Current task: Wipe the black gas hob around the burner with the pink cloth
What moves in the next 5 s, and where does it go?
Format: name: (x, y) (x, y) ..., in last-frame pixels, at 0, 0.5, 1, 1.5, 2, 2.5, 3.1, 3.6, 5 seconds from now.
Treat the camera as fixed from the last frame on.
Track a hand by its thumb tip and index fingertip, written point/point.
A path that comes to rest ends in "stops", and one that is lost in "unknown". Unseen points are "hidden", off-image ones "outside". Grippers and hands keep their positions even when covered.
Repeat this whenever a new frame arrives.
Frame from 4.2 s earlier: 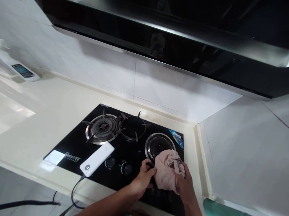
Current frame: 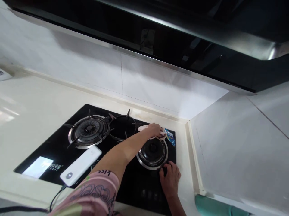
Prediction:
pink cloth: (156, 131) (140, 142) (143, 170) (140, 173) (142, 176) (137, 165) (147, 182) (147, 182) (139, 181)
left hand: (162, 138)/(160, 134) (146, 139)/(142, 137) (146, 171)/(146, 164) (140, 182)/(143, 166) (141, 194)/(144, 165) (136, 185)/(137, 168) (147, 200)/(150, 188) (143, 202)/(149, 183) (133, 199)/(139, 182)
right hand: (163, 169)/(164, 167) (165, 169)/(165, 168) (164, 170)/(164, 168) (149, 162)/(147, 161) (155, 145)/(153, 148) (135, 148)/(135, 142) (152, 172)/(149, 166) (152, 179)/(148, 170) (147, 172)/(146, 169)

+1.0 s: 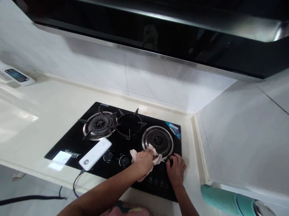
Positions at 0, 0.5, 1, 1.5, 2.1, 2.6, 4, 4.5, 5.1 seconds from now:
pink cloth: (149, 160) (146, 162) (148, 165) (143, 155) (153, 171) (153, 170) (146, 169) (148, 179) (147, 178)
left hand: (151, 161)/(152, 155) (147, 170)/(149, 156) (148, 179)/(150, 155) (143, 172)/(144, 158) (154, 186)/(156, 175) (149, 186)/(155, 171) (141, 184)/(146, 170) (147, 193)/(150, 169) (148, 194)/(147, 176)
right hand: (170, 161)/(170, 159) (155, 153)/(152, 152) (159, 137)/(158, 140) (141, 140)/(141, 135) (158, 162)/(155, 157) (158, 168)/(154, 160) (153, 162)/(152, 159) (155, 173)/(152, 168) (151, 158)/(147, 156)

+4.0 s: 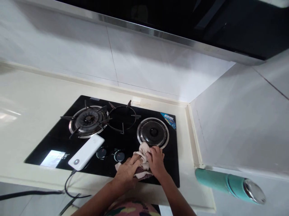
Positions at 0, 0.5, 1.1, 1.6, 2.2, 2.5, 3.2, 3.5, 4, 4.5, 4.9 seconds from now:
pink cloth: (142, 162) (145, 171) (144, 170) (144, 174) (145, 169) (151, 168) (168, 150) (161, 148) (176, 150) (166, 136) (165, 137)
left hand: (138, 176)/(142, 162) (145, 185)/(146, 162) (146, 185)/(144, 168) (146, 185)/(144, 168) (145, 184)/(146, 165) (145, 182)/(152, 161) (162, 176)/(158, 147) unknown
right hand: (149, 154)/(148, 151) (152, 165)/(148, 160) (147, 151)/(143, 149) (143, 151)/(142, 152) (196, 211)/outside (185, 194)/(183, 190) (179, 140)/(175, 137) (165, 146)/(165, 145) (192, 140)/(192, 137) (163, 116)/(165, 114) (156, 121)/(154, 123)

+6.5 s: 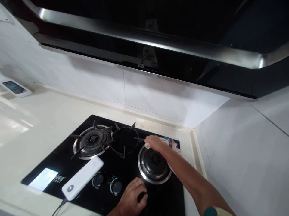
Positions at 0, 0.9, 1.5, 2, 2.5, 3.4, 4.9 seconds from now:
pink cloth: (166, 144) (178, 166) (165, 142) (190, 168) (189, 170) (176, 186) (164, 183)
left hand: (143, 195)/(147, 195) (144, 197)/(147, 195) (143, 197)/(147, 195) (145, 193)/(147, 194) (145, 194)/(148, 195) (143, 191)/(143, 191) (140, 186)/(142, 174)
right hand: (147, 145)/(147, 145) (160, 145)/(160, 146) (146, 147)/(146, 145) (169, 157)/(170, 158) (173, 156)/(170, 153) (147, 180)/(144, 176) (134, 167)/(135, 157)

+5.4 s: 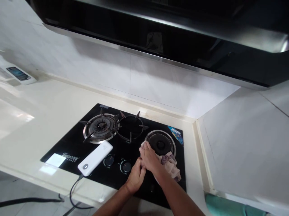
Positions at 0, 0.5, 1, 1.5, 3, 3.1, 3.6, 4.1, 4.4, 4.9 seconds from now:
pink cloth: (168, 165) (170, 166) (187, 171) (177, 171) (181, 171) (182, 164) (169, 132) (173, 129) (176, 131) (168, 132)
left hand: (144, 165)/(147, 164) (145, 168)/(142, 173) (147, 167)/(144, 173) (147, 169)/(144, 176) (145, 172)/(143, 179) (145, 173)/(143, 179) (145, 175)/(143, 180) stops
right hand: (140, 149)/(140, 142) (146, 158)/(143, 151) (169, 165)/(166, 163) (151, 157)/(148, 154) (175, 144)/(174, 146) (172, 139)/(171, 141) (150, 135)/(150, 136) (162, 132)/(162, 134) (163, 132)/(163, 135) (148, 140)/(148, 142)

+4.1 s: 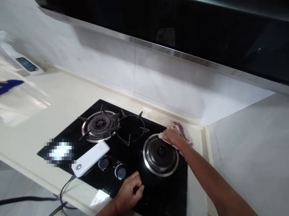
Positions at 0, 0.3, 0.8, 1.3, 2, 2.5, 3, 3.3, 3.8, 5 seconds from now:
pink cloth: (177, 134) (181, 137) (171, 138) (170, 130) (170, 135) (171, 134) (183, 145) (186, 149) (177, 138) (182, 162)
right hand: (165, 136)/(165, 139) (166, 137)/(165, 140) (148, 144)/(148, 146) (155, 137)/(154, 138) (147, 146)/(147, 149) (155, 140)/(154, 141) (175, 150)/(173, 151) (175, 147)/(174, 151) (154, 140)/(152, 141) (192, 158)/(188, 154)

